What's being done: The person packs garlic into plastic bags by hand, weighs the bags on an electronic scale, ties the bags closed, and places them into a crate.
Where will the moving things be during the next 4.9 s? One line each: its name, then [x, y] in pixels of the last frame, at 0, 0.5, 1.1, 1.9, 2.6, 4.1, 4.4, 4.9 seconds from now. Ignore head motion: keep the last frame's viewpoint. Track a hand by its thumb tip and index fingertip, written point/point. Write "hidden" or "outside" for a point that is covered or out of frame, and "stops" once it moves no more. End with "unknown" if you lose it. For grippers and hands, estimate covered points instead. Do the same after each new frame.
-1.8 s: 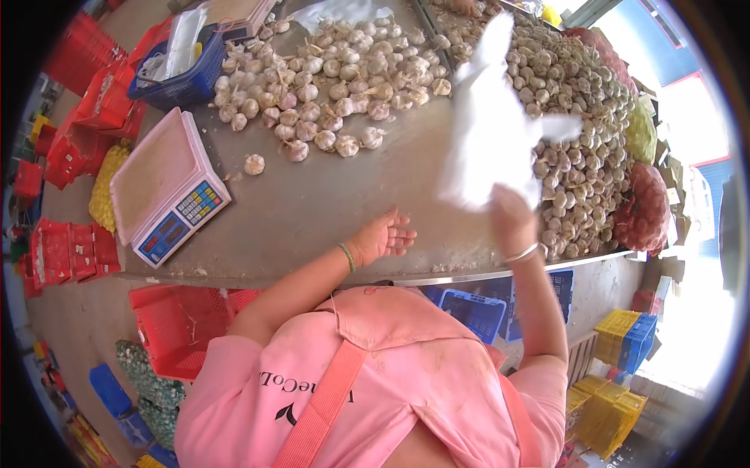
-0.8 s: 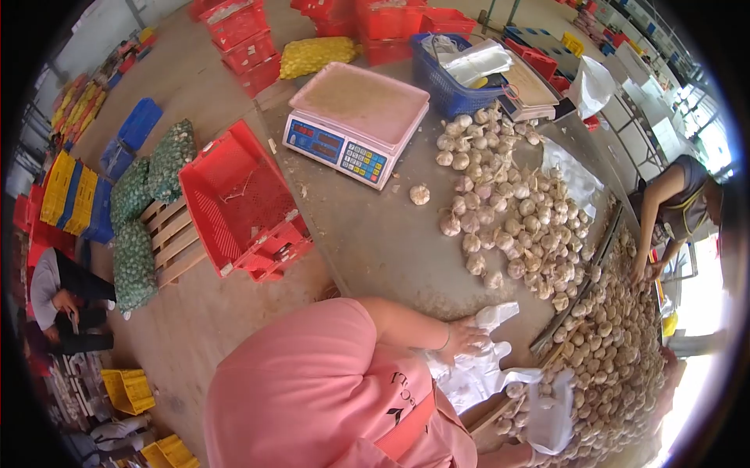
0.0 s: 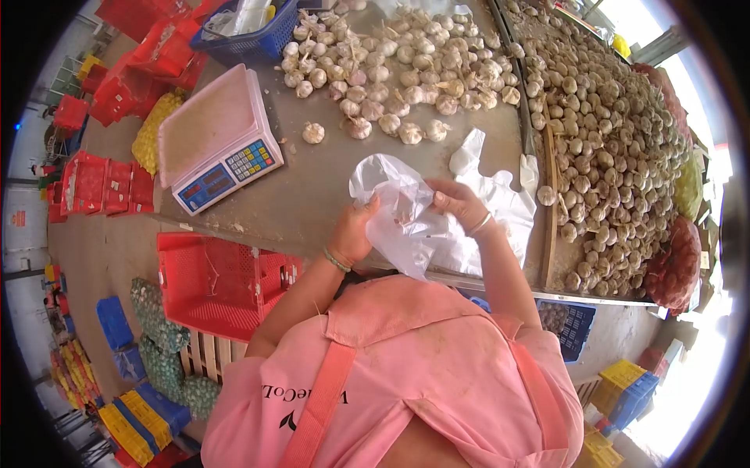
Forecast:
translucent plastic bag: [401, 216] [392, 206] [400, 186] [372, 250] [311, 224] [356, 192] [419, 139] [442, 90]
bunch of garlic bulbs: hidden [346, 95] [385, 118] [383, 132] [383, 132] [383, 132] [425, 110] [463, 63]
left hand: [376, 198]/[391, 193] [307, 94]/[291, 90] [372, 87]/[361, 75] [345, 222]/[328, 208] [312, 243]/[303, 219] [314, 162]/[308, 166] [374, 98]/[371, 102] [357, 69]/[365, 61]
right hand: [435, 194]/[428, 184] [430, 198]/[434, 201] [431, 188]/[430, 179] [353, 231]/[343, 215] [323, 246]/[323, 223] [416, 174]/[424, 177] [477, 113]/[481, 116] [511, 102]/[513, 108]

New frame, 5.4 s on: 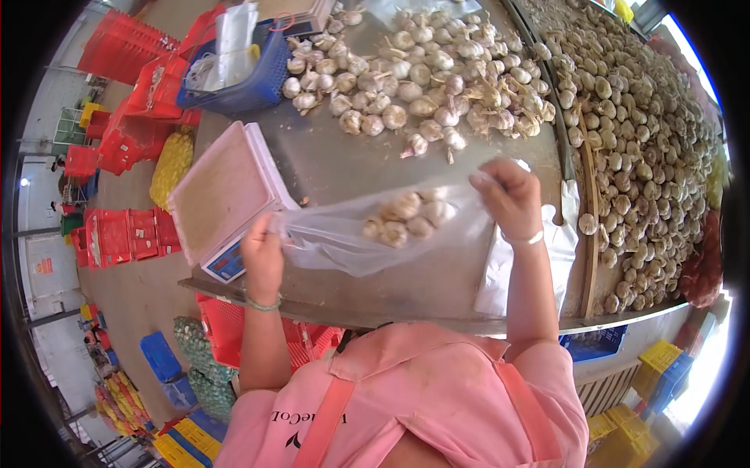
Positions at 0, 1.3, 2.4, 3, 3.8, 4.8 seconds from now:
translucent plastic bag: [393, 225] [239, 185] [222, 188] [261, 208] [416, 253] [404, 266]
bunch of garlic bulbs: [408, 216] [139, 254] [145, 272] hidden hidden hidden
left hand: [273, 225]/[279, 218] [135, 255]/[132, 240] [137, 262]/[138, 247] [113, 292]/[106, 288] [365, 259]/[368, 268] [397, 281]/[418, 266]
right hand: [471, 179]/[477, 187] [413, 159]/[418, 144] [176, 234]/[151, 233] [186, 192]/[183, 177] [463, 296]/[467, 272] [444, 304]/[443, 249]

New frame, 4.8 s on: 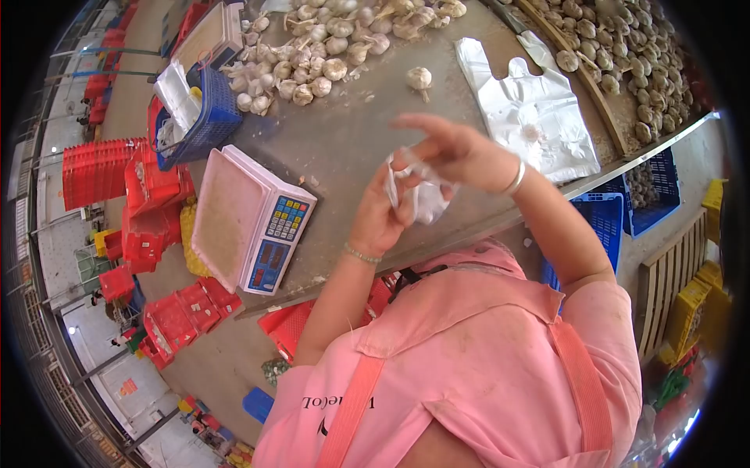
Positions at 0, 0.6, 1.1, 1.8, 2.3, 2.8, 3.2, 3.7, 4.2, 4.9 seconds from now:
translucent plastic bag: [422, 193] [418, 176] [436, 151] [354, 296] [334, 323] stops
translucent plastic bag: hidden hidden hidden hidden hidden [653, 86] [592, 59] [481, 170] [438, 165] [436, 146]
bunch of garlic bulbs: hidden hidden hidden hidden hidden hidden hidden hidden [295, 72] [311, 80]
left hand: [388, 182]/[402, 159] [368, 169]/[377, 178] [391, 214]/[397, 196] [321, 320]/[311, 313] [447, 197]/[443, 194] [532, 131]/[526, 107] [610, 139]/[577, 103] [457, 180]/[460, 162] [372, 171]/[376, 160] [264, 73]/[255, 81]
right hand: [439, 172]/[402, 118] [486, 119]/[483, 129] [378, 303]/[346, 272] [524, 180]/[527, 159] [546, 144]/[546, 140] [650, 84]/[643, 67] [610, 119]/[607, 111] [510, 108]/[488, 97] [463, 142]/[468, 135] [475, 133]/[471, 128]

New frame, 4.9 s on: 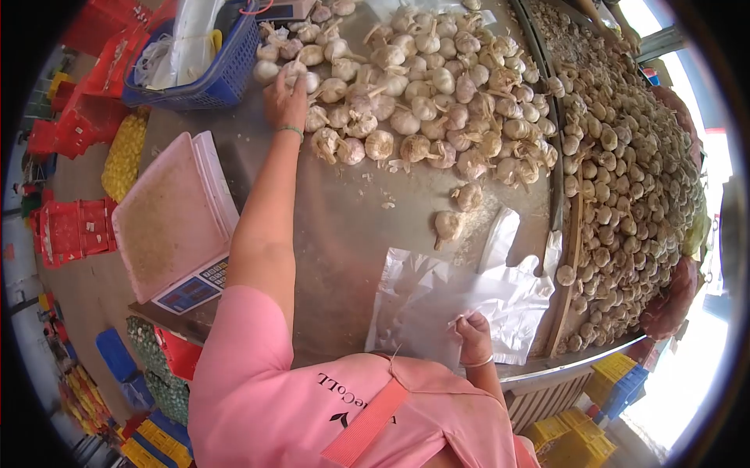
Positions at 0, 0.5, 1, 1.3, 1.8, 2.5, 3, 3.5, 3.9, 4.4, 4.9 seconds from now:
translucent plastic bag: [422, 307] [430, 305] [428, 323] [396, 356] [407, 347] [355, 318] [432, 243] [485, 203] [442, 278] [250, 299] [140, 258]
bunch of garlic bulbs: [346, 126] [421, 200] [424, 217] [424, 217] [424, 217] [424, 217] [439, 206] [503, 204] [451, 281] [251, 308] [147, 248]
left hand: [306, 78]/[288, 74] [402, 139]/[395, 122] [451, 349]/[448, 315] [370, 368]/[378, 338] [399, 372]/[405, 361] [303, 295]/[300, 298] [381, 179]/[377, 180] [426, 144]/[428, 148] [345, 249]/[350, 256] [127, 282]/[138, 285] [96, 265]/[98, 255]
right hand: [462, 322]/[462, 316] [469, 314]/[472, 309] [429, 353]/[448, 354] [443, 363]/[445, 358] [471, 366]/[472, 358] [418, 315]/[422, 317] [520, 201]/[517, 200] [572, 217]/[572, 231] [565, 278]/[563, 293] [367, 307]/[374, 332] [160, 273]/[169, 254]

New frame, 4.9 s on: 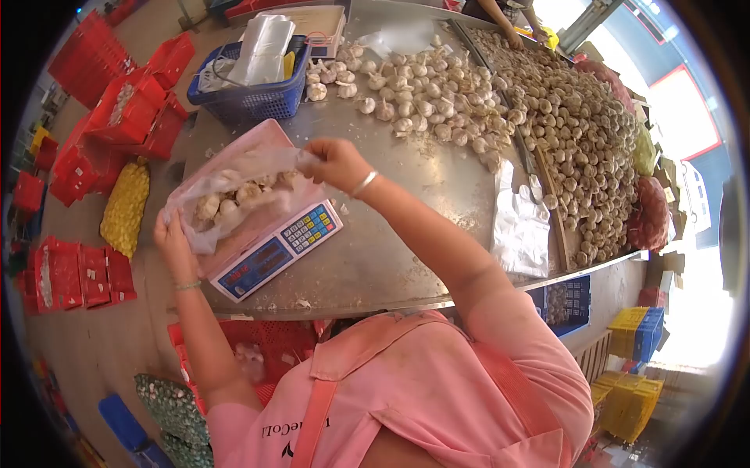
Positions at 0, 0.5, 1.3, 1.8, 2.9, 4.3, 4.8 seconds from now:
translucent plastic bag: [237, 199] [251, 203] [253, 199] [242, 201] [242, 201] [242, 201] [247, 187]
left hand: [173, 210]/[176, 203] [192, 209]/[196, 202] [216, 227]/[209, 221] [414, 328]/[412, 324] [419, 349]/[411, 337] [206, 225]/[171, 229] [211, 205]/[206, 206]
right hand: [302, 169]/[308, 160] [396, 304]/[382, 309] [441, 313]/[429, 317] [458, 315]/[448, 315] [460, 315]/[456, 316] [398, 283]/[394, 277] [396, 281]/[394, 274]

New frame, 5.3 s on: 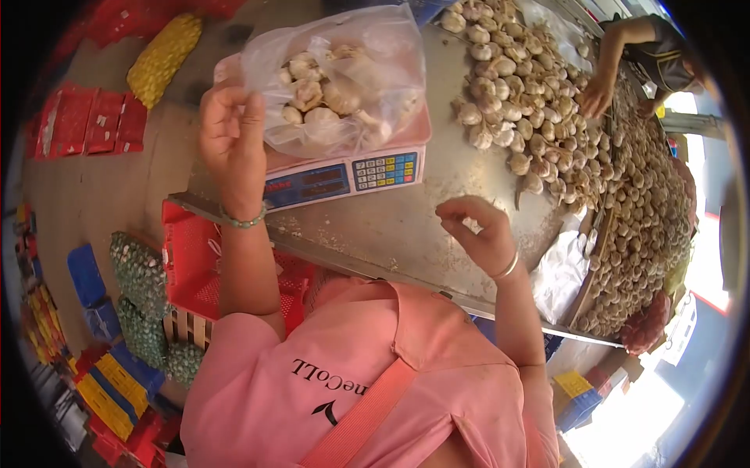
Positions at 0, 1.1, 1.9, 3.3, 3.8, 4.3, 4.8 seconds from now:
translucent plastic bag: [334, 88] [293, 97] [301, 114] [541, 199] [546, 298] [555, 304] [531, 299]
bunch of garlic bulbs: [322, 91] [322, 91] [322, 91] [468, 145] [532, 282] hidden hidden
garlic bulb: hidden [323, 91] [429, 133] hidden hidden hidden hidden
left hand: [259, 96]/[249, 97] [217, 153]/[214, 99] [225, 128]/[207, 103] [149, 102]/outside [539, 287]/[533, 283] [568, 312]/[563, 304] [537, 287]/[533, 301]
right hand: [447, 222]/[445, 212] [351, 92]/[340, 75] [462, 125]/[452, 117] [600, 238]/[607, 233] [600, 298]/[600, 289] [555, 321]/[592, 297] [562, 314]/[558, 293]

